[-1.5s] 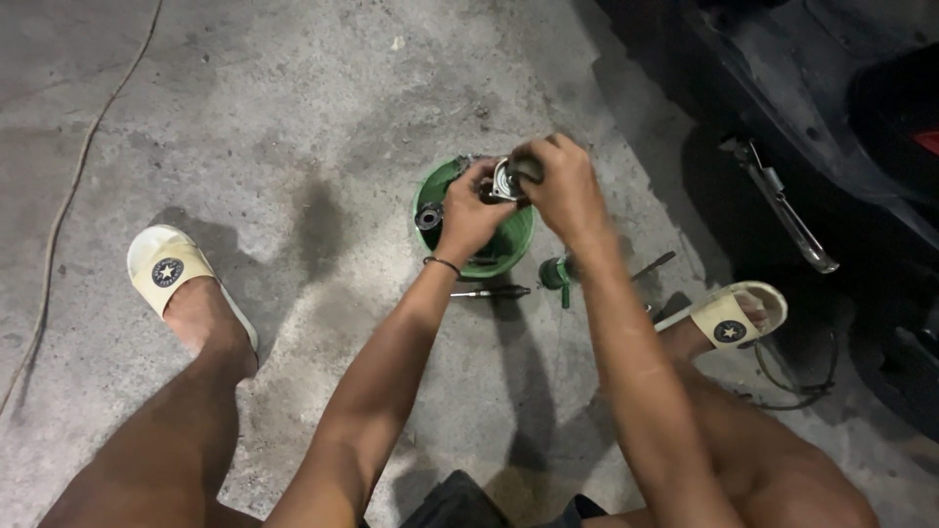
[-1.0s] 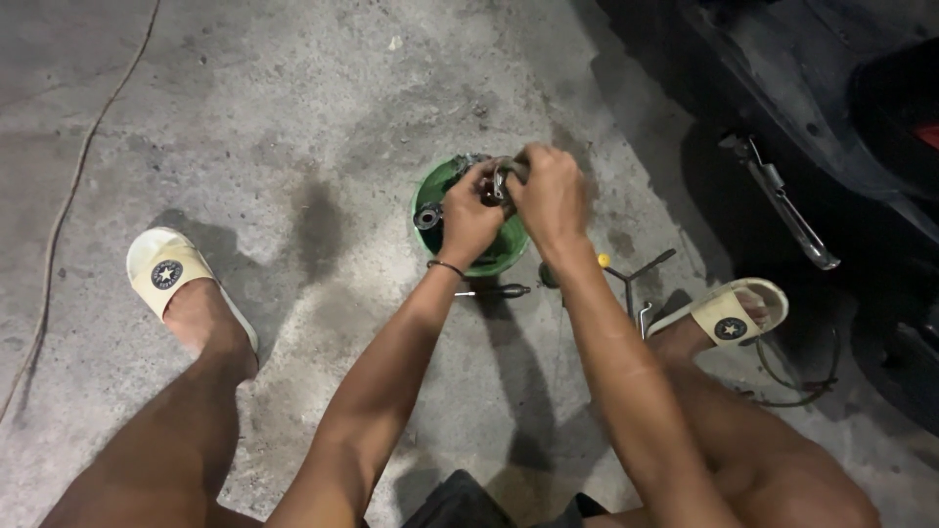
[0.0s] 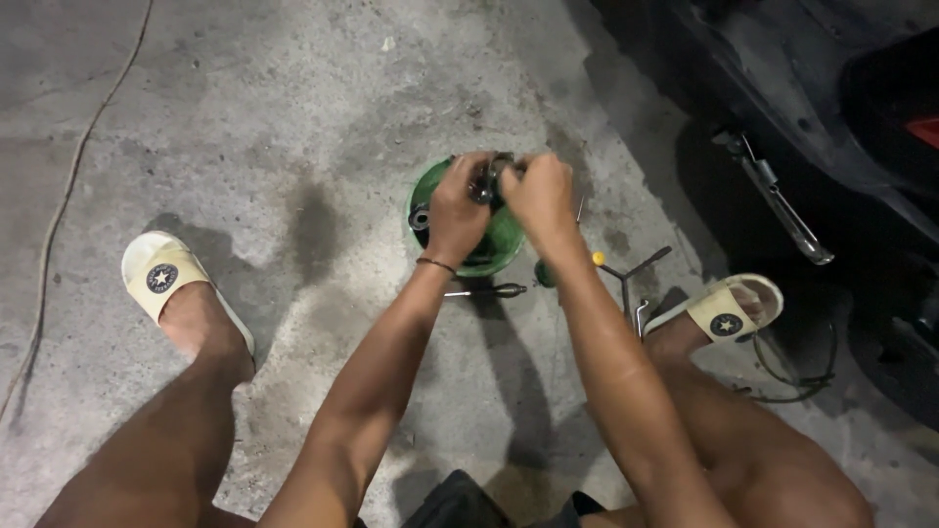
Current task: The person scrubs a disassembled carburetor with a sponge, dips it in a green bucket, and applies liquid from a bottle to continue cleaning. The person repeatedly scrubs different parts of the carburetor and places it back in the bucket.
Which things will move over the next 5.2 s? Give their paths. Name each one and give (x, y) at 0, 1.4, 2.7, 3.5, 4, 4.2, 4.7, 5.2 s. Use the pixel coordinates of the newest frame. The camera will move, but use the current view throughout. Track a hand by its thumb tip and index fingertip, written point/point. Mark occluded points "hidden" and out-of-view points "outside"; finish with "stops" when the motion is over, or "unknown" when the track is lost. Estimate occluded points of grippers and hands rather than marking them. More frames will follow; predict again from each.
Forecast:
dirty olive sponge: (502, 169) (522, 146) (529, 145) (520, 156) (525, 148) (519, 161) (526, 155) (523, 168)
round metal carburetor cover: (484, 182) (478, 145) (500, 161) (488, 163) (485, 159) (487, 164) (490, 158) (484, 171)
left hand: (495, 181)/(492, 158) (498, 151)/(466, 124) (490, 163)/(496, 157) (500, 167)/(492, 140) (490, 159)/(481, 135) (497, 166)/(490, 139) (501, 163)/(494, 139) (498, 177)/(487, 153)
right hand: (507, 171)/(513, 173) (533, 137)/(536, 135) (525, 131)/(527, 127) (496, 163)/(499, 148) (517, 155)/(525, 125) (526, 145)/(531, 119) (507, 158)/(526, 125) (506, 176)/(513, 145)

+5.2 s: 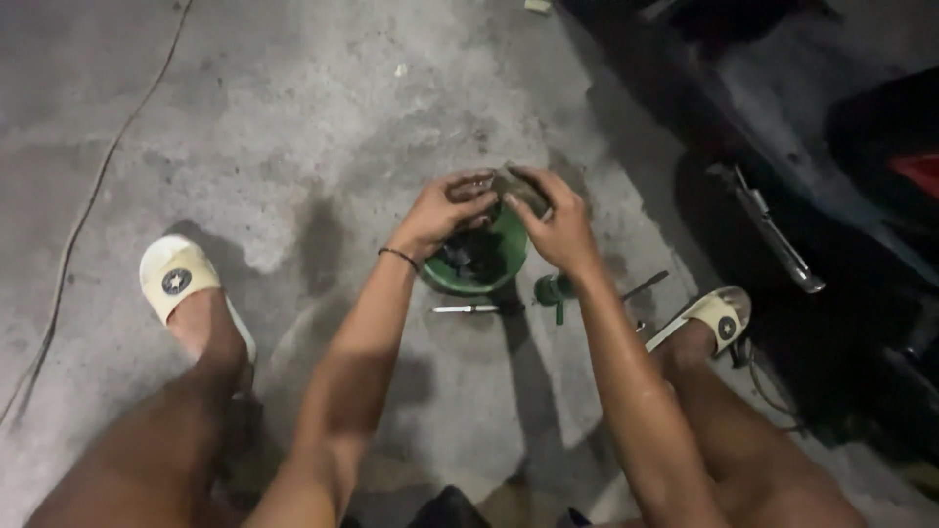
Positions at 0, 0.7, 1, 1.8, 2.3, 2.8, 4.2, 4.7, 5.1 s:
green plastic bucket: (471, 242) (471, 242) (471, 242) (470, 234) (466, 235) (462, 201) (465, 126) (461, 114) (463, 67)
dirty olive sponge: (522, 189) (527, 187) (519, 187) (483, 207) (465, 207) (470, 194) (471, 123) (468, 115) (471, 100)
left hand: (499, 197)/(490, 175) (508, 194)/(499, 169) (503, 196)/(492, 174) (493, 202)/(466, 189) (478, 208)/(453, 190) (483, 187)/(460, 172) (486, 123)/(465, 111) (485, 112)/(462, 97) (480, 100)/(461, 82)
right hand: (506, 196)/(513, 168) (520, 196)/(520, 167) (517, 198)/(521, 170) (479, 275)/(498, 271) (489, 282)/(494, 280) (483, 240)/(493, 236) (483, 177)/(484, 168) (476, 161)/(474, 168) (474, 129)/(474, 86)

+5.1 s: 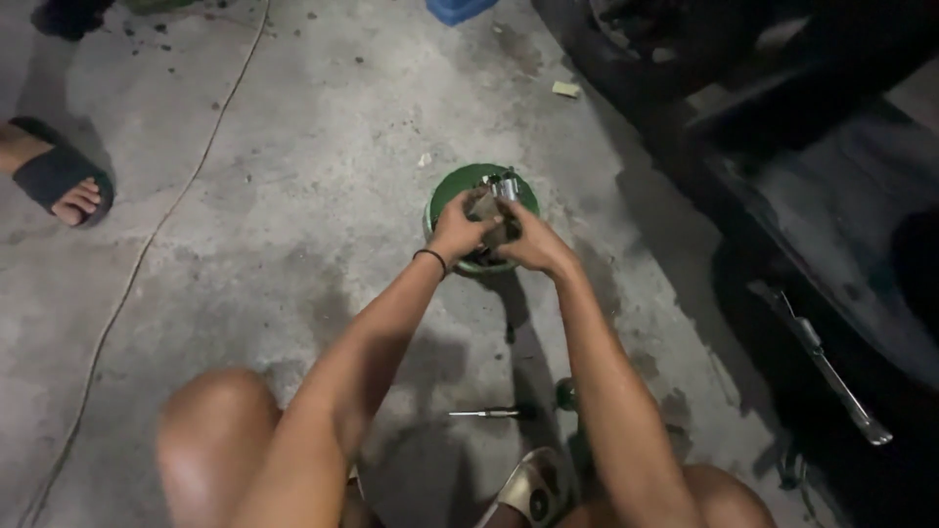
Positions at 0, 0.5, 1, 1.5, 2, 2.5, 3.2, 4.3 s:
dirty olive sponge: (494, 217) (498, 196) (529, 181) (527, 165) (521, 168) (526, 171) (513, 166) (521, 183)
round metal carburetor cover: hidden hidden (506, 188) (503, 180) (499, 177) (496, 166) (492, 167) (505, 169)
left hand: (503, 218)/(486, 194) (505, 177)/(489, 181) (509, 169)/(508, 157) (510, 163)/(505, 151) (509, 149)/(508, 142) (492, 147)/(506, 134) (492, 142)/(496, 136) (505, 153)/(509, 152)
right hand: (496, 252)/(499, 201) (501, 207)/(506, 177) (532, 186)/(533, 156) (531, 170)/(530, 147) (527, 167)/(523, 152) (549, 149)/(550, 146) (505, 179)/(514, 151) (512, 186)/(512, 172)

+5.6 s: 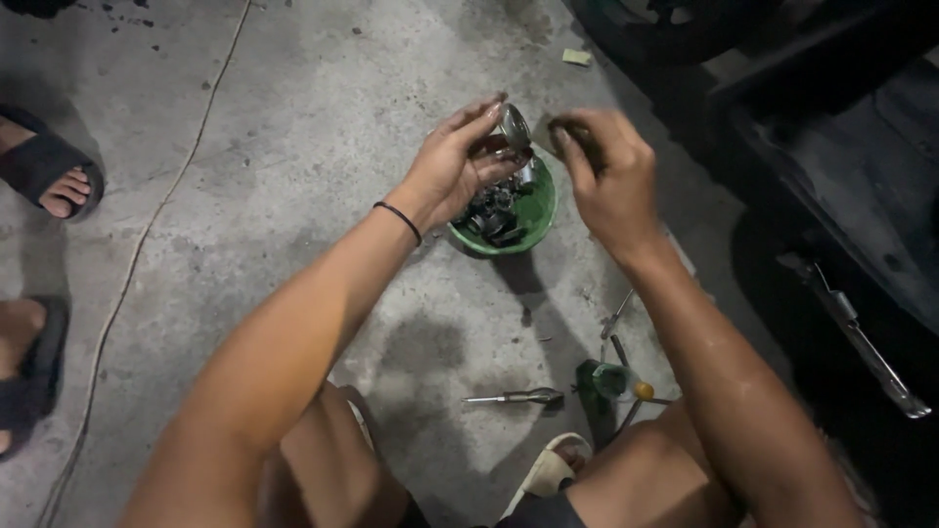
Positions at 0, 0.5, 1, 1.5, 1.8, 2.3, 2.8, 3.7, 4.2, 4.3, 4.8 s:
dirty olive sponge: (562, 139) (554, 157) (551, 132) (557, 147) (550, 171) (571, 129) (562, 139) (570, 139) (560, 153) (564, 139) (569, 132)
round metal carburetor cover: (512, 129) (509, 129) (515, 135) (515, 128) (514, 145) (527, 158) (526, 170) (532, 177) (526, 172) (529, 168) (534, 174)
left hand: (498, 113)/(505, 98) (498, 117)/(495, 96) (503, 122)/(507, 97) (518, 163)/(508, 101) (529, 175)/(508, 110) (531, 201)/(527, 129) (527, 204)/(527, 138) (522, 219)/(529, 145) (533, 190)/(525, 152) (531, 191)/(520, 144) (530, 201)/(526, 145)
right hand: (559, 132)/(558, 120) (542, 168)/(542, 135) (566, 127)/(556, 114) (539, 169)/(545, 113) (545, 201)/(537, 134) (546, 151)/(584, 101) (544, 172)/(564, 120) (551, 162)/(563, 146) (552, 177)/(557, 148) (545, 165)/(559, 139) (538, 152)/(555, 139)

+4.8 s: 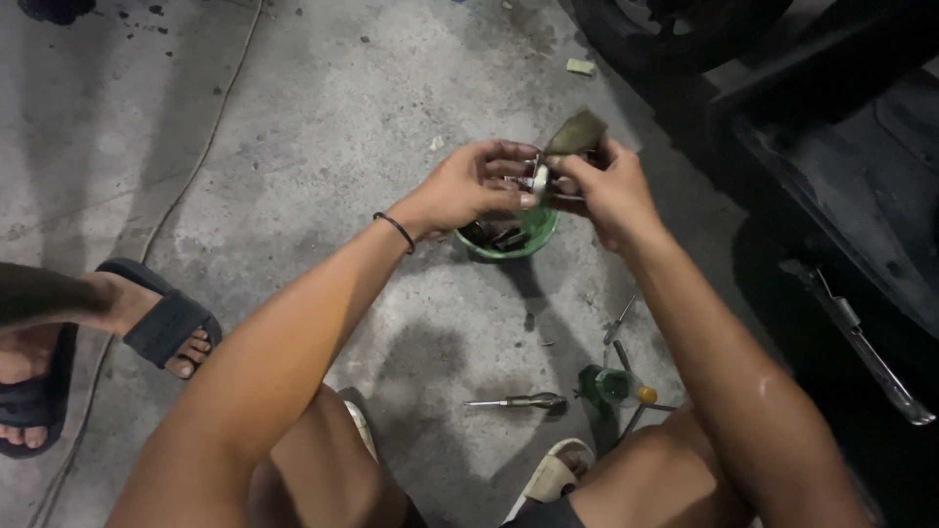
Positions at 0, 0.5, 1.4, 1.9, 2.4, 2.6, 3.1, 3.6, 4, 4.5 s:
dirty olive sponge: (574, 138) (573, 128) (568, 126) (592, 119) (581, 116) (563, 147) (574, 147) (567, 134) stops
left hand: (535, 205)/(531, 151) (532, 161)/(528, 141) (539, 180)/(547, 163) (531, 189)/(534, 134) (533, 193)/(538, 155) (532, 192)/(537, 158) (536, 192)/(542, 162) (538, 193)/(539, 159) (536, 195)/(536, 148) (536, 198)/(538, 149)
right hand: (543, 157)/(560, 146) (546, 147)/(570, 126) (554, 158)/(573, 101) (572, 141)/(601, 94) (563, 149)/(593, 81) (548, 183)/(573, 106) (563, 180)/(586, 110) (558, 166)/(565, 106) (553, 165)/(566, 102) (550, 156)/(564, 101)

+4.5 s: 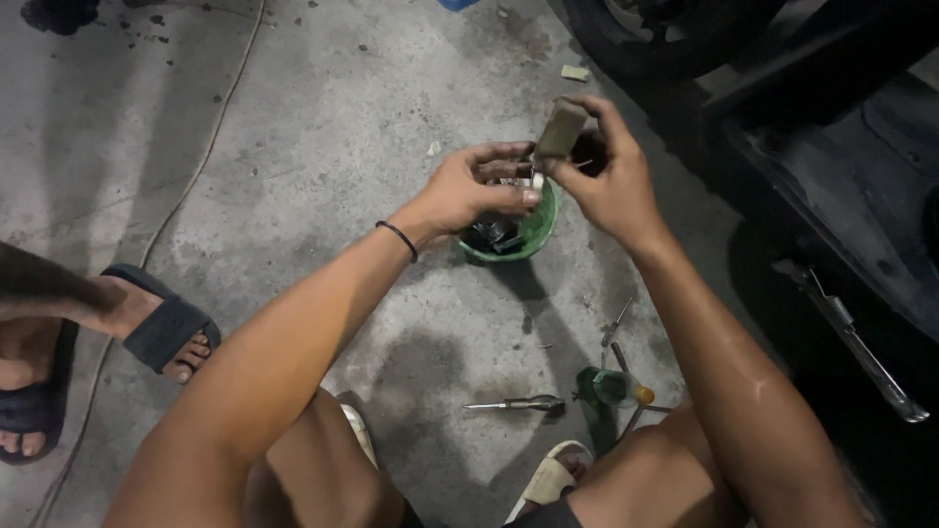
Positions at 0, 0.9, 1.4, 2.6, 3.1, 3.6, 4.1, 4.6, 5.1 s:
dirty olive sponge: (560, 132) (555, 138) (542, 162) (569, 131) (556, 146) (559, 142) (568, 136) (574, 132) (527, 174)
round metal carburetor cover: (534, 179) (532, 182) (522, 177) (521, 161) (513, 155) (519, 154) (522, 152) (504, 159) (501, 182)
left hand: (532, 200)/(534, 152) (531, 215)/(529, 152) (527, 207)/(526, 148) (524, 194)/(524, 131) (518, 185)/(522, 124) (517, 179)/(527, 128) (532, 189)/(517, 118) (518, 192)/(504, 107) (530, 212)/(519, 104)
right hand: (546, 158)/(558, 105) (550, 167)/(560, 105) (538, 178)/(533, 125) (546, 150)/(584, 109) (539, 169)/(565, 121) (562, 165)/(565, 118) (548, 161)/(582, 105) (556, 151)/(602, 98) (515, 191)/(529, 148)

